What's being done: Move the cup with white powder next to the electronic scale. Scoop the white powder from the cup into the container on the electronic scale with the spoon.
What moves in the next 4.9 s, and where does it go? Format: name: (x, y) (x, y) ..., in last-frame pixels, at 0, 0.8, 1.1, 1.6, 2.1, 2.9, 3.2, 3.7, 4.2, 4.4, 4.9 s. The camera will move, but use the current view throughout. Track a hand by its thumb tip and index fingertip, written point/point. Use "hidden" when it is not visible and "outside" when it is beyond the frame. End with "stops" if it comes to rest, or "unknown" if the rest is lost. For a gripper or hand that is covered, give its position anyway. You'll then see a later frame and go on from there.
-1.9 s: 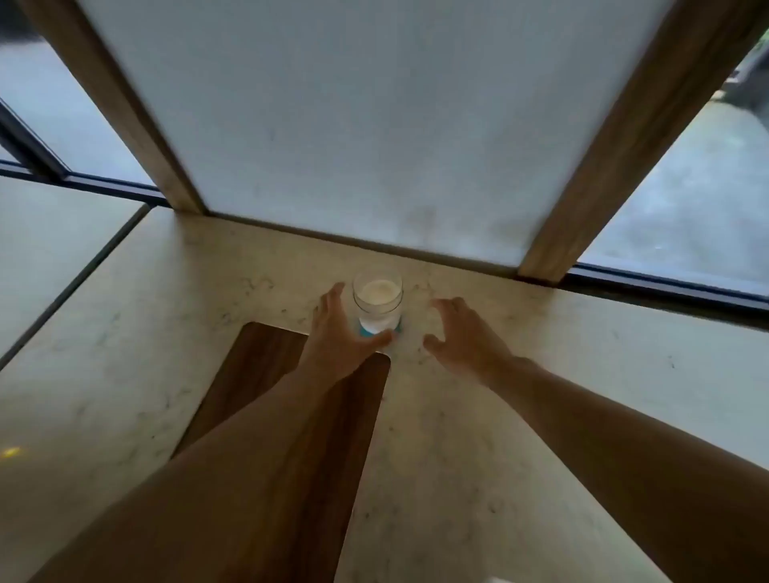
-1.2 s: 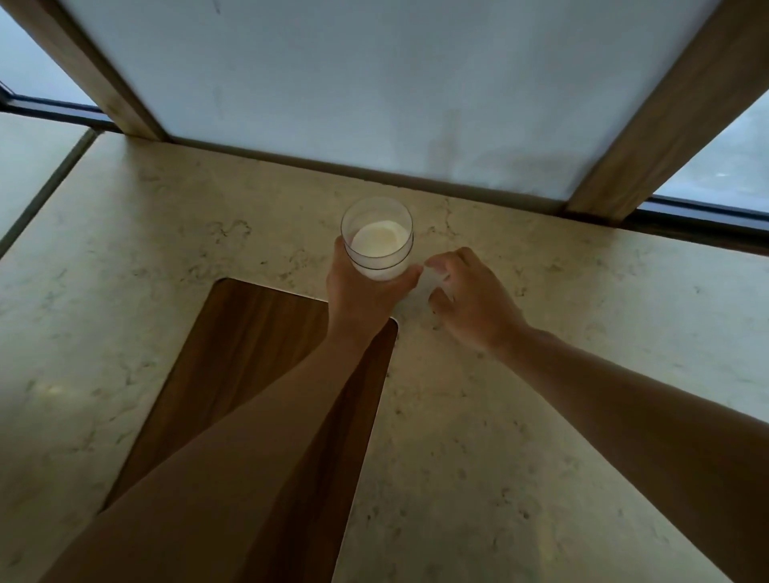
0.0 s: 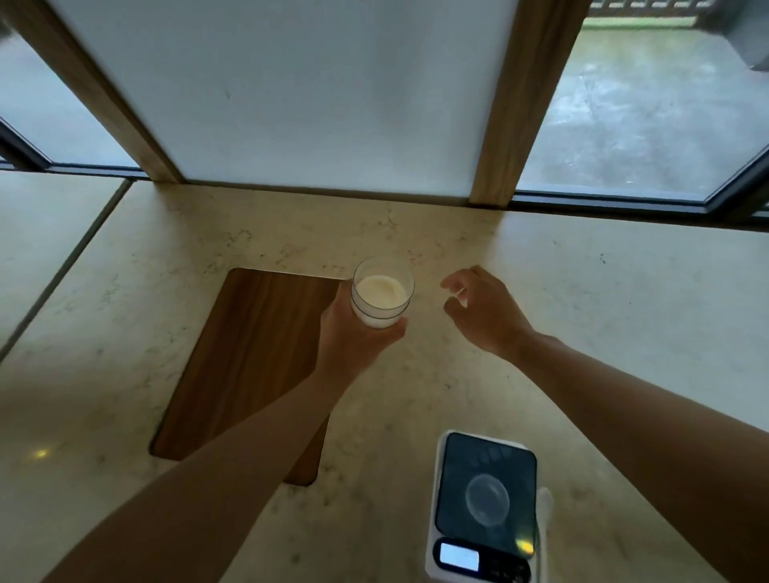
clear cup with blue base holding white powder: (382, 295) (422, 459) (417, 476) (404, 487) (399, 489) (403, 488) (409, 490) (406, 497) (415, 511) (418, 505) (422, 509)
white plastic spoon: (544, 529) (544, 529) (544, 529) (544, 529) (539, 534) (574, 497) (534, 462) (450, 496) stops
left hand: (407, 322)/(370, 280) (451, 500)/(410, 429) (447, 515)/(404, 447) (437, 527)/(389, 458) (429, 531)/(387, 461) (430, 530)/(387, 464) (435, 535)/(395, 469) (429, 541)/(392, 480) (436, 548)/(412, 486) (430, 546)/(414, 485) (437, 548)/(417, 482)
right hand: (448, 299)/(442, 284) (541, 471)/(531, 454) (563, 523)/(569, 526) (546, 576)/outside (545, 582)/outside (576, 539)/(579, 561) (561, 511)/(554, 523) (489, 541)/(497, 551) (480, 535)/(485, 533) (479, 524)/(487, 533) (477, 517)/(490, 545)

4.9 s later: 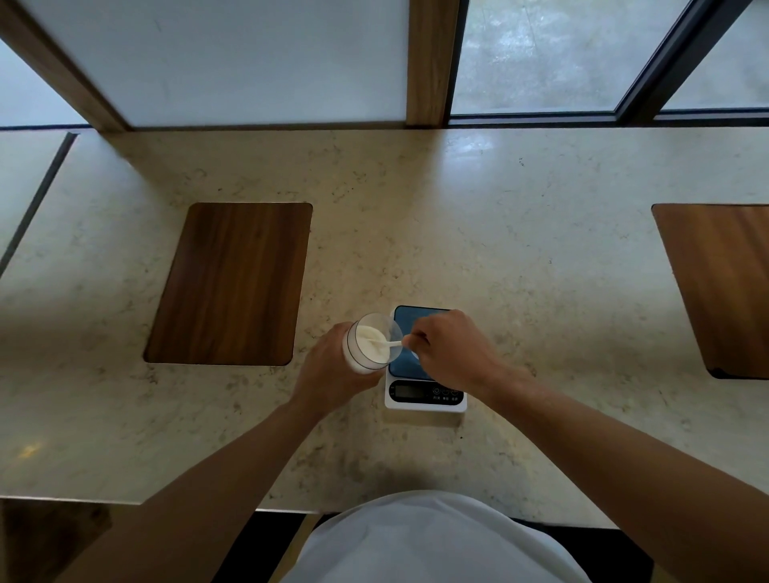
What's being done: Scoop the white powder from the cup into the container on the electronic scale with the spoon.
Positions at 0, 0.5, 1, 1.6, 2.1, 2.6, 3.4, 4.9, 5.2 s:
white plastic spoon: (394, 344) (392, 344) (398, 338) (408, 333) (440, 334) (454, 351) (452, 347) (453, 339) (454, 340)
right hand: (407, 333)/(418, 352) (404, 334)/(419, 357) (411, 328)/(420, 352) (433, 322)/(433, 336) (467, 327)/(466, 347) (478, 344)/(481, 365) (470, 338)/(471, 357) (469, 341)/(478, 354) (471, 347)/(478, 355)

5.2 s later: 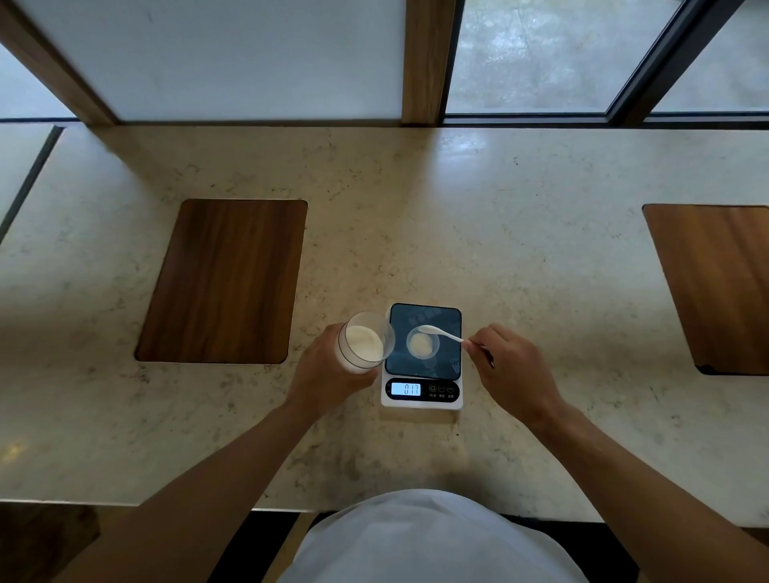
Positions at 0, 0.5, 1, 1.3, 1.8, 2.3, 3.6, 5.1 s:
white plastic spoon: (451, 337) (452, 331) (399, 328) (390, 332) (390, 343) (393, 348) (408, 334) (449, 343)
left hand: (381, 371)/(358, 326) (381, 372)/(361, 325) (384, 371)/(363, 325) (384, 369)/(361, 325) (381, 371)/(361, 329) (377, 376)/(367, 339) (388, 366)/(371, 326) (383, 371)/(356, 325)
right hand: (468, 344)/(475, 351) (472, 337)/(477, 345) (422, 329)/(429, 330) (402, 336)/(411, 338) (400, 336)/(409, 347) (403, 334)/(405, 348) (436, 323)/(436, 337) (467, 335)/(467, 348)

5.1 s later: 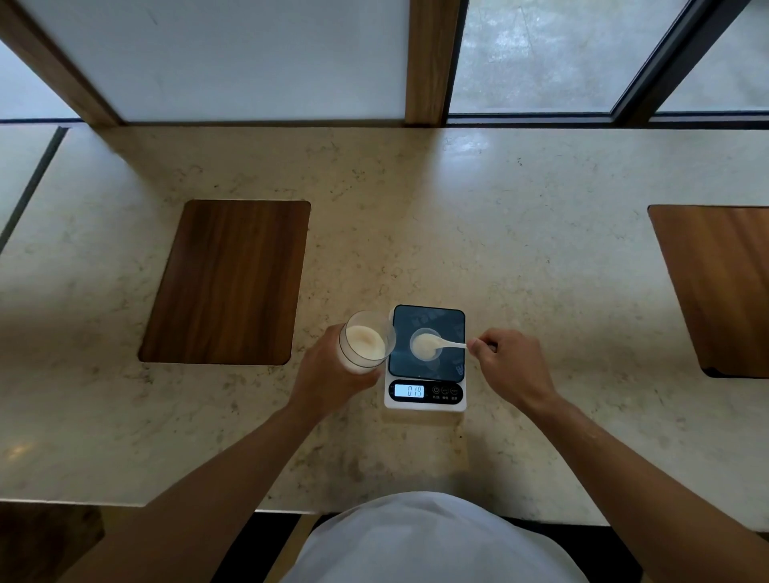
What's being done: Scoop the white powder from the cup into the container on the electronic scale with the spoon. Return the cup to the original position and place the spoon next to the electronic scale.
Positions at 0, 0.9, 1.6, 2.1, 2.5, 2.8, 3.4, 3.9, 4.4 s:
clear cup with blue base holding white powder: (365, 341) (369, 339) (367, 335) (364, 328) (364, 313) (357, 296) (323, 219) (309, 161) (303, 150)
white plastic spoon: (453, 345) (454, 339) (455, 332) (444, 327) (428, 299) (416, 277) (366, 223) (352, 189) (355, 177)
left hand: (386, 373)/(359, 327) (388, 370)/(362, 323) (389, 366)/(359, 320) (389, 358)/(356, 315) (390, 338)/(355, 299) (385, 319)/(348, 282) (351, 234)/(311, 202) (335, 170)/(297, 155) (329, 156)/(293, 144)
right hand: (470, 337)/(471, 350) (469, 339)/(476, 351) (476, 336)/(480, 340) (467, 333)/(456, 346) (438, 315)/(428, 322) (424, 293)/(415, 299) (374, 235)/(371, 243) (358, 200)/(355, 205) (360, 187)/(356, 192)

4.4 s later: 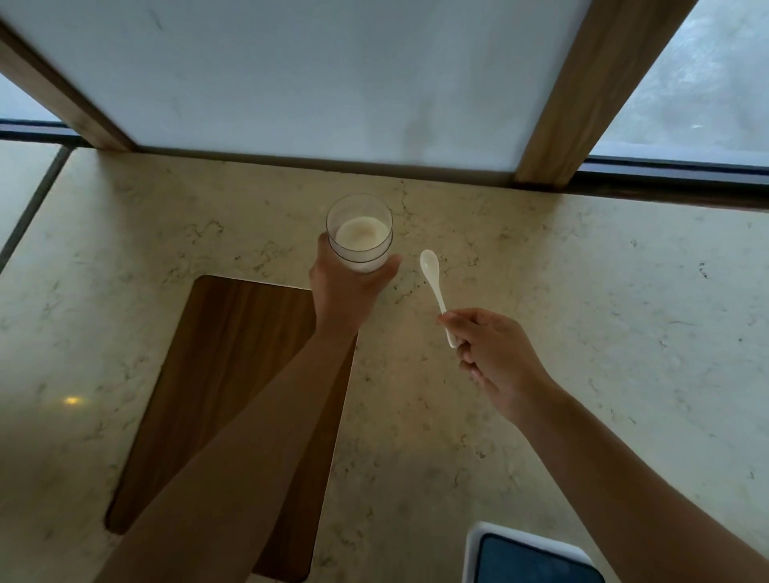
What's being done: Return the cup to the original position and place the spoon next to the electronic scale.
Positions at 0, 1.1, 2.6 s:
clear cup with blue base holding white powder: (361, 236) (355, 250) (355, 250)
white plastic spoon: (439, 297) (469, 332) outside
left hand: (401, 255)/(347, 226) (368, 316)/(314, 280) outside
right hand: (445, 316)/(438, 322) (473, 359)/(464, 363) outside

